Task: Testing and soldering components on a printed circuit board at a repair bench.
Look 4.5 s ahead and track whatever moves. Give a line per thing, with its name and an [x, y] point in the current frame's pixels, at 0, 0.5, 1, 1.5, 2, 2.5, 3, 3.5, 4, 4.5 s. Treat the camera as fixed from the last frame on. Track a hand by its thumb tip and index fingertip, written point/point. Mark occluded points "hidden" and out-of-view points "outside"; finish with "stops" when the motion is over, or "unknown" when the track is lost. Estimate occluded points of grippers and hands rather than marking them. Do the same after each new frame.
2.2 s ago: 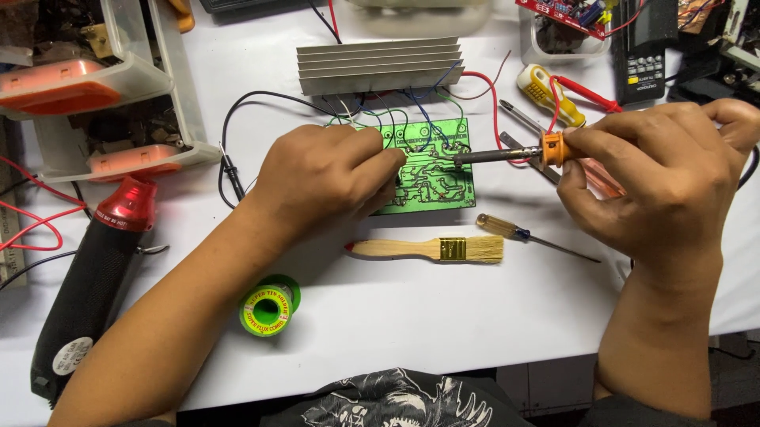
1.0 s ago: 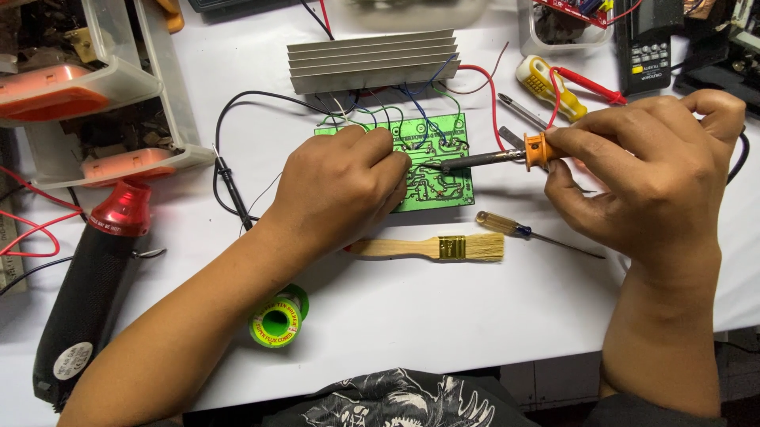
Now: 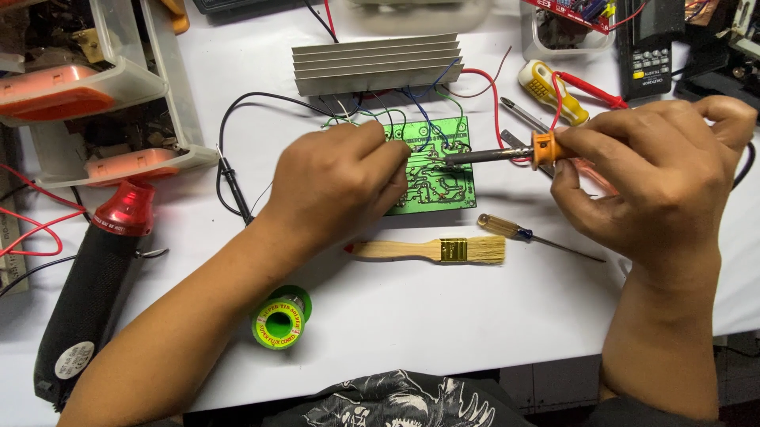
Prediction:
strand of solder wire: [418, 153] [420, 162] [423, 171] [423, 171] [423, 171] [423, 172] [424, 163] [424, 163] [422, 163] hidden
left hand: [391, 153]/[380, 167] [387, 164]/[382, 170] [389, 168]/[382, 174] [388, 170]/[381, 176] [388, 167]/[380, 179] [387, 169]/[380, 183] [409, 154]/[385, 162] [405, 155]/[388, 165] [397, 150]/[391, 154] [387, 155]/[381, 167]
right hand: [571, 140]/[565, 145] [588, 135]/[578, 144] [580, 146]/[571, 146] [578, 145]/[569, 148] [574, 146]/[567, 149] [576, 146]/[568, 151] [584, 136]/[576, 142] stops

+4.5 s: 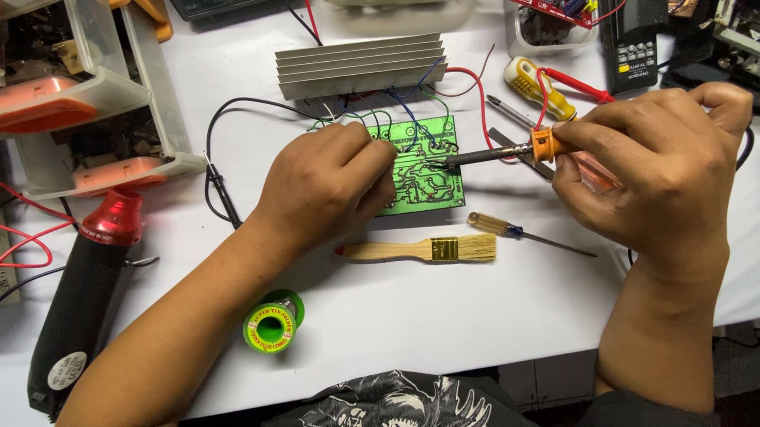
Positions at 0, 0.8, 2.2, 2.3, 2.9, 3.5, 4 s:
left hand: [374, 157]/[368, 169] [366, 162]/[365, 173] [364, 162]/[367, 177] [363, 164]/[366, 179] [366, 163]/[363, 177] [366, 164]/[360, 179] [362, 161]/[357, 185]

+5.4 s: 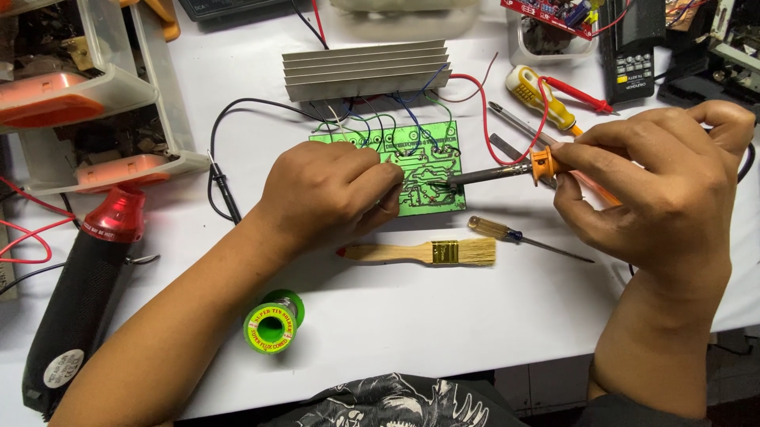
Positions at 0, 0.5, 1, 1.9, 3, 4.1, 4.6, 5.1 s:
orange soldering iron: [543, 165] [541, 165] [542, 164] [547, 160] [542, 165] [553, 152] [735, 175] outside
strand of solder wire: hidden hidden hidden hidden hidden hidden [313, 125] [267, 185]
left hand: [378, 172]/[370, 188] [373, 174]/[367, 194] [376, 173]/[372, 190] [387, 158]/[396, 171] [386, 167]/[370, 191] [383, 150]/[375, 160] [276, 127]/[278, 131] [236, 196]/[235, 192]
right hand: [573, 150]/[564, 160] [569, 148]/[561, 160] [572, 148]/[562, 163] [578, 147]/[566, 154] [569, 148]/[561, 157] [580, 143]/[572, 145] unknown

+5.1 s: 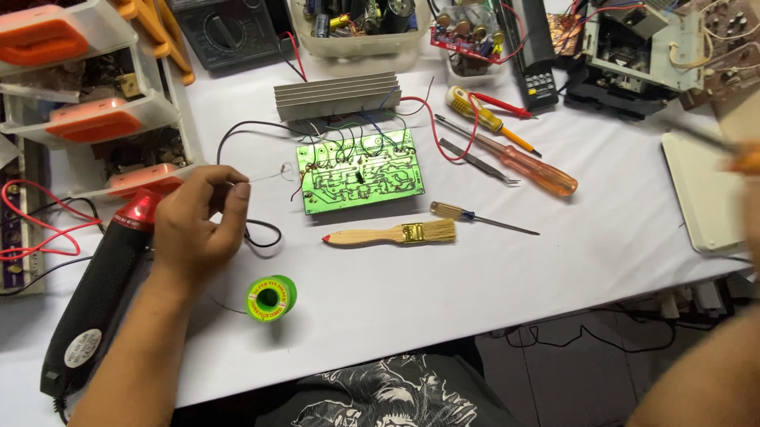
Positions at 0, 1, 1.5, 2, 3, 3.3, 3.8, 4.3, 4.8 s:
orange soldering iron: [747, 158] [614, 162] stops
strand of solder wire: [266, 178] [258, 196] [266, 202] [270, 223] [269, 230] [271, 230] [275, 229] [276, 230] [280, 240]
left hand: [243, 186]/[242, 184] [252, 206]/[242, 211] [264, 215]/[252, 211] [262, 216]/[249, 222] [262, 219]/[248, 227] [262, 220]/[248, 227] [264, 219]/[249, 227] [266, 220]/[250, 228] [269, 221]/[257, 219]
right hand: [714, 178]/[722, 154] [616, 180]/[629, 160] [616, 180]/[631, 157] [627, 182]/[649, 144] [646, 177]/[648, 156] [643, 184]/[637, 170] [631, 188]/[642, 168] [627, 190]/[651, 161] [537, 183]/[543, 152]

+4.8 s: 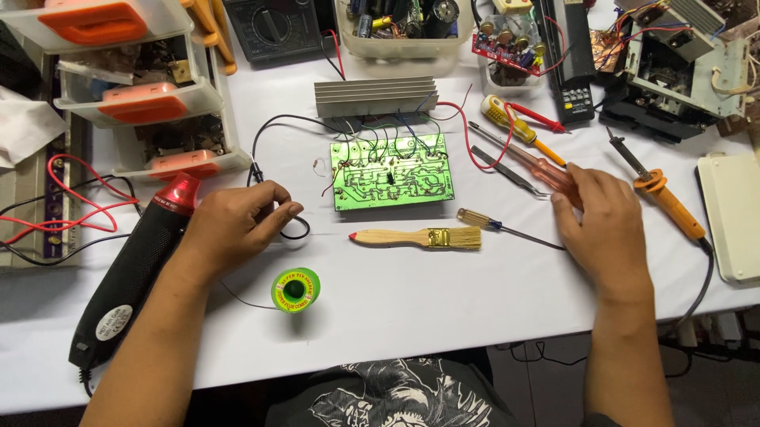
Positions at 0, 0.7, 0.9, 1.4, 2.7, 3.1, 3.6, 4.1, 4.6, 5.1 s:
strand of solder wire: [311, 230] [329, 229] [325, 233] [226, 225] stops
red multimeter probe: [538, 117] [527, 112] [523, 109] [552, 123] [485, 111] [491, 106] [493, 112] [477, 122] [460, 135] [456, 139]
black multimeter probe: [258, 174] [258, 174] [258, 174] [258, 174] [250, 156] [270, 117] [328, 105] [351, 121] [349, 134] [358, 138]
large translucent orange screwdriver: [550, 176] [546, 196] stops
left hand: [295, 212]/[283, 209] [312, 229]/[313, 226] [308, 234]/[305, 230] [297, 223]/[300, 212] [257, 187]/[256, 173] [275, 130]/[265, 111] [339, 114]/[318, 103] [371, 130]/[370, 118] [367, 144]/[366, 134] [377, 150]/[378, 143]
right hand: [565, 195]/[572, 164] [544, 123]/[539, 120] [538, 119]/[528, 119] [528, 112]/[540, 119] [495, 102]/[490, 97] [505, 102]/[502, 94] [502, 105]/[502, 93] [475, 116]/[479, 108] [451, 131]/[458, 121] [442, 135]/[450, 127]

